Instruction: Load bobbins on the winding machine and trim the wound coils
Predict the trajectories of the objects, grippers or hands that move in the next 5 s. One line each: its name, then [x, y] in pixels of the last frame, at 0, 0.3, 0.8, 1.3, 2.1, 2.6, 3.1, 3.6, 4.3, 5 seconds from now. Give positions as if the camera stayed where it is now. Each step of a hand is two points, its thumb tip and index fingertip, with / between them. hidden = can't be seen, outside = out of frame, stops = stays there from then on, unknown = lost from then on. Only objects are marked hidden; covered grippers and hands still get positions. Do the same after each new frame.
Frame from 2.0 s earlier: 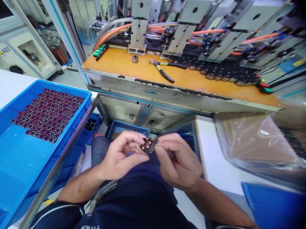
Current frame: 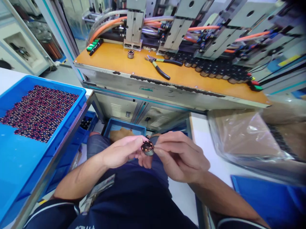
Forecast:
copper-wound stator coil: [148, 148] [145, 139] [141, 138] [137, 136] [145, 137] [140, 137] [141, 142] [132, 134] [112, 125] [120, 127]
green and black cutting pliers: [159, 64] [159, 64] [159, 64] [159, 64] [159, 64] [159, 64] [159, 64] [159, 64] [161, 72] [144, 155]
left hand: [143, 136]/[152, 150] [144, 148]/[144, 136] [144, 149]/[137, 136] [137, 146]/[132, 134] [149, 146]/[154, 130] [141, 145]/[143, 134] [138, 148]/[148, 141] [131, 142]/[138, 137] [114, 133]/[117, 127] [121, 134]/[124, 129]
right hand: [156, 146]/[157, 150] [154, 143]/[156, 147] [151, 140]/[153, 148] [140, 146]/[134, 138] [148, 146]/[149, 143] [153, 140]/[152, 143] [159, 142]/[151, 140] [153, 77]/[155, 74] [156, 84]/[157, 71] [144, 170]/[139, 142]

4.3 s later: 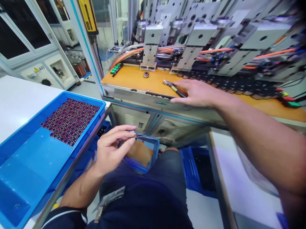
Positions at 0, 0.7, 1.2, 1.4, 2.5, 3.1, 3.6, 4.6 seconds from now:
copper-wound stator coil: [132, 134] [139, 136] [140, 139] [140, 138] [142, 144] [141, 143] [141, 144] [132, 146]
green and black cutting pliers: [175, 88] [159, 165] [158, 161] [158, 161] [163, 165] [161, 167] [161, 165] [172, 86]
left hand: [133, 141]/[137, 137] [139, 143]/[143, 139] [140, 145]/[144, 141] [141, 145]/[144, 141] [141, 152]/[131, 142] [138, 152]/[132, 142] [138, 153]/[133, 142] [128, 149]/[129, 133]
right hand: [171, 99]/[171, 88] [159, 181]/[155, 152] [159, 177]/[153, 150] [159, 176]/[153, 150] [170, 189]/[161, 153] [169, 191]/[159, 154] [166, 187]/[158, 154] [173, 93]/[174, 82]

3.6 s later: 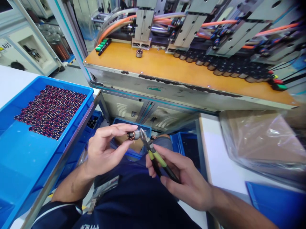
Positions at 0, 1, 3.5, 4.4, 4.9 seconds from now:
copper-wound stator coil: [133, 135] [123, 139] hidden hidden hidden
copper-wound stator coil: [139, 53] [139, 53] [139, 53] [131, 49] [125, 72]
green and black cutting pliers: [155, 156] [167, 68] [160, 63] [161, 53] [174, 50]
left hand: [130, 144]/[123, 134] [118, 142]/[118, 124] unknown
right hand: [160, 177]/[152, 146] [169, 76]/[170, 62] [163, 69]/[160, 66] [157, 55]/[160, 50] [169, 50]/[171, 38]

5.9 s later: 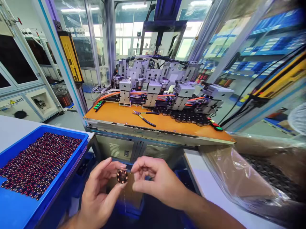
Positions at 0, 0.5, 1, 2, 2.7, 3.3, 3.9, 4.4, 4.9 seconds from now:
copper-wound stator coil: [122, 176] [122, 179] [127, 183] [134, 202] [129, 197] [130, 203] [129, 205] [129, 206] [131, 202]
left hand: [121, 182]/[111, 159] [123, 186]/[110, 162] [128, 191]/[129, 177] [136, 214]/[138, 193] [131, 209]/[130, 186] [132, 217]/[132, 189] [133, 223]/[132, 196] [130, 224]/[133, 199] [132, 219]/[135, 194]
right hand: [128, 192]/[132, 180] [132, 191]/[136, 186] [141, 189]/[142, 190] [138, 197]/[135, 183] [133, 185]/[143, 190] [136, 194]/[139, 204] [136, 199]/[141, 209] [143, 206]/[138, 199] [141, 201]/[138, 201]

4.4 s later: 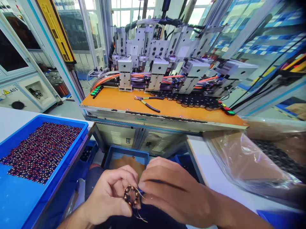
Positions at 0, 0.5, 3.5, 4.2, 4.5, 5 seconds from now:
copper-wound stator coil: [131, 196] [133, 190] [136, 178] [130, 172] [128, 170] [139, 162]
left hand: [133, 218]/[136, 190] [135, 212]/[137, 184] [134, 184]/[137, 180] [129, 182]/[125, 174] [127, 177]/[124, 172] [119, 156]/[118, 150]
right hand: [147, 199]/[141, 192] [145, 193]/[142, 192] [148, 190]/[142, 187] [140, 170]/[142, 180] [132, 177]/[138, 181] [141, 164]/[141, 161]

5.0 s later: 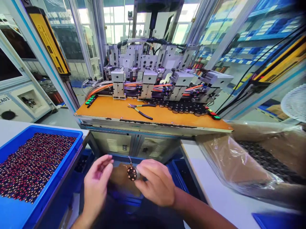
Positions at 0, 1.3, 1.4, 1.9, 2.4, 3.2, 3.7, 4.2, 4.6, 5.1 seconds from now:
copper-wound stator coil: [133, 173] [129, 182] [130, 185] [119, 177] [108, 175] [115, 175] [115, 176] [116, 176] [116, 177] [117, 182]
green and black cutting pliers: [140, 110] [140, 110] [140, 110] [140, 110] [140, 113] [141, 204] [139, 201] [140, 201] [141, 200] [145, 200]
left hand: [113, 167]/[112, 160] [126, 188]/[133, 180] [127, 190]/[134, 182] [117, 186]/[122, 183] [107, 183]/[110, 178] [114, 182]/[118, 178] [114, 184]/[118, 180] [114, 184]/[118, 180] [115, 184]/[119, 180] [114, 191]/[103, 184]
right hand: [135, 175]/[134, 171] [153, 190]/[144, 184] [143, 190]/[139, 185] [135, 122]/[137, 119] [140, 121]/[144, 115] outside/[135, 188] [145, 228]/[132, 190] [145, 227]/[132, 191] [143, 223]/[127, 188] outside/[138, 187]

